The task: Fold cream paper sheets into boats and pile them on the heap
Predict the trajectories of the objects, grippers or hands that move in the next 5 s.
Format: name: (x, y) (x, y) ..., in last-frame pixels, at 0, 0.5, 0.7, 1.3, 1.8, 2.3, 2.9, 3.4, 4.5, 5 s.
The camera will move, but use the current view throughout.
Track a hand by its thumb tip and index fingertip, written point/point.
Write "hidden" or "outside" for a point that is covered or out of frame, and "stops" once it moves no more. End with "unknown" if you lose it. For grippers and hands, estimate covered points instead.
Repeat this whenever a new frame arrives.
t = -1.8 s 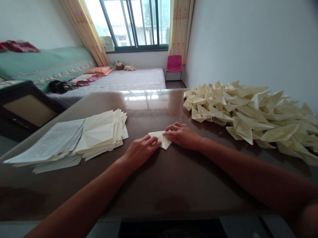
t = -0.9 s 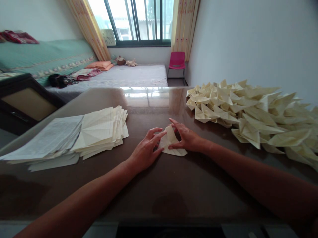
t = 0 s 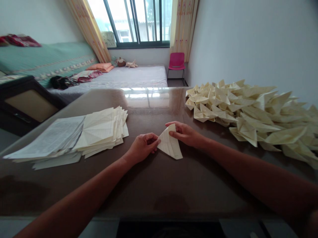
folded cream paper sheet: (169, 141) (168, 135) (166, 136) (169, 141) (169, 141) (166, 142) (165, 139) (165, 138) (162, 123) (162, 123)
left hand: (163, 141)/(161, 144) (160, 137)/(157, 139) (159, 138)/(156, 139) (162, 142)/(166, 137) (165, 150)/(167, 145) (165, 153)/(164, 145) (162, 150)/(163, 147) (162, 146)/(163, 145) (158, 131)/(161, 128) (160, 130)/(161, 127)
right hand: (169, 136)/(166, 126) (169, 135)/(167, 124) (173, 125)/(173, 115) (172, 130)/(171, 130) (175, 153)/(167, 138) (175, 151)/(169, 142) (173, 146)/(174, 146) (174, 141)/(176, 144) (168, 130)/(168, 128) (169, 126)/(167, 127)

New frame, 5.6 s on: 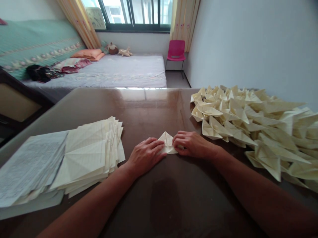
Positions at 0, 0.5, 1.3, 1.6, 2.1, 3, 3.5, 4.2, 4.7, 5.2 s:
left hand: (165, 154)/(165, 148) (162, 149)/(165, 147) (157, 143)/(162, 137) (165, 155)/(170, 148) (162, 155)/(169, 146) (151, 149)/(157, 148) (154, 150)/(156, 153) (155, 151)/(156, 153) (157, 151)/(160, 149) (158, 145)/(156, 140)
right hand: (177, 148)/(176, 149) (174, 149)/(171, 146) (174, 141)/(175, 141) (174, 141)/(175, 141) (173, 148)/(170, 145) (172, 145)/(175, 139) (172, 145)/(176, 140) (174, 146)/(177, 142) (175, 144)/(176, 139) (168, 144)/(170, 133)

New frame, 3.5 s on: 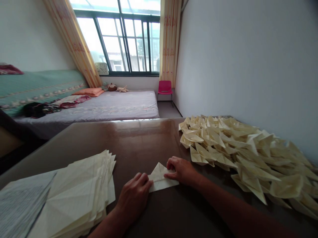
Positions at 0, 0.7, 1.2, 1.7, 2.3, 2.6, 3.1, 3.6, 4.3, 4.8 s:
folded cream paper sheet: (160, 178) (161, 179) (162, 179) (157, 172) (158, 171) (159, 173) (159, 170) stops
left hand: (148, 185)/(150, 188) (149, 186)/(151, 189) (151, 185)/(154, 183) (151, 178)/(150, 172) (152, 182)/(156, 177) (152, 183)/(156, 182) (149, 172)/(152, 165) (150, 172)/(153, 167) (159, 187)/(163, 178) (150, 186)/(155, 177)
right hand: (166, 176)/(169, 171) (168, 178)/(171, 172) (168, 175)/(169, 169) (160, 176)/(162, 163) (165, 175)/(163, 174) (170, 179)/(166, 180) (171, 171)/(170, 170) (170, 172)/(168, 169) (168, 181)/(164, 177) (174, 178)/(174, 178)

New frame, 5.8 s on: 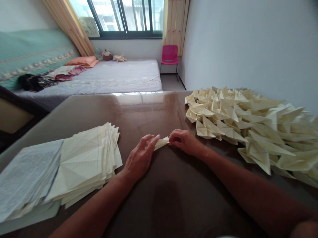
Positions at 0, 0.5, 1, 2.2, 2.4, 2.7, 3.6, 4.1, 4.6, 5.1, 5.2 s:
left hand: (153, 149)/(159, 138) (157, 153)/(160, 148) (161, 159)/(165, 154) (161, 153)/(167, 145) (154, 150)/(160, 138) (157, 152)/(163, 139) (157, 147)/(165, 138) (162, 151)/(167, 143) (166, 153)/(167, 148) (166, 157)/(171, 151) (167, 156)/(171, 150)
right hand: (171, 143)/(171, 143) (170, 147)/(171, 147) (170, 148)/(170, 142) (171, 139)/(171, 141) (172, 139)/(172, 140) (175, 140)/(175, 140) (174, 139)/(173, 140) (176, 146)/(177, 145) (175, 146)/(176, 146) (175, 148)/(172, 146) (177, 147)/(172, 148)

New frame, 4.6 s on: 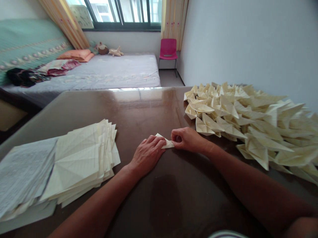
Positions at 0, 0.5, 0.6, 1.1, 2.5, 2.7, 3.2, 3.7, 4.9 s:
folded cream paper sheet: (164, 141) (164, 141) (163, 141) (165, 144) (158, 143) (156, 142) (156, 142) (154, 142) (157, 143)
left hand: (165, 150)/(166, 145) (165, 154)/(170, 148) (166, 153)/(170, 147) (161, 146)/(166, 138) (157, 144)/(161, 132) (156, 144)/(157, 129) (156, 144)/(157, 136) (155, 143)/(156, 136) (162, 154)/(165, 147)
right hand: (174, 143)/(175, 143) (175, 145)/(171, 143) (176, 144)/(171, 145) (171, 141)/(170, 141) (169, 140)/(168, 135) (169, 140)/(167, 139) (166, 137)/(167, 136) (164, 140)/(161, 139) (166, 150)/(167, 150)

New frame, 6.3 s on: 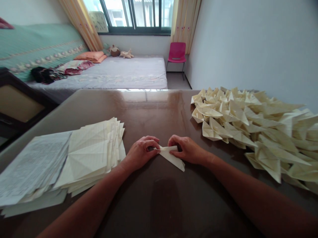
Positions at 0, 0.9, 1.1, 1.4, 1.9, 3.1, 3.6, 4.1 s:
folded cream paper sheet: (170, 155) (171, 152) (171, 152) (171, 151) (166, 154) (174, 161) (168, 143) (167, 142)
left hand: (159, 150)/(159, 151) (160, 148)/(158, 149) (161, 151)/(160, 152) (161, 153)/(159, 158) (161, 154)/(160, 159) (162, 154)/(160, 157) (156, 145)/(153, 150) (157, 143)/(151, 152)
right hand: (172, 152)/(171, 149) (170, 145)/(171, 144) (169, 146)/(170, 145) (167, 153)/(166, 146) (165, 152)/(167, 151) (163, 153)/(165, 155) (171, 144)/(170, 138) (173, 143)/(173, 140)

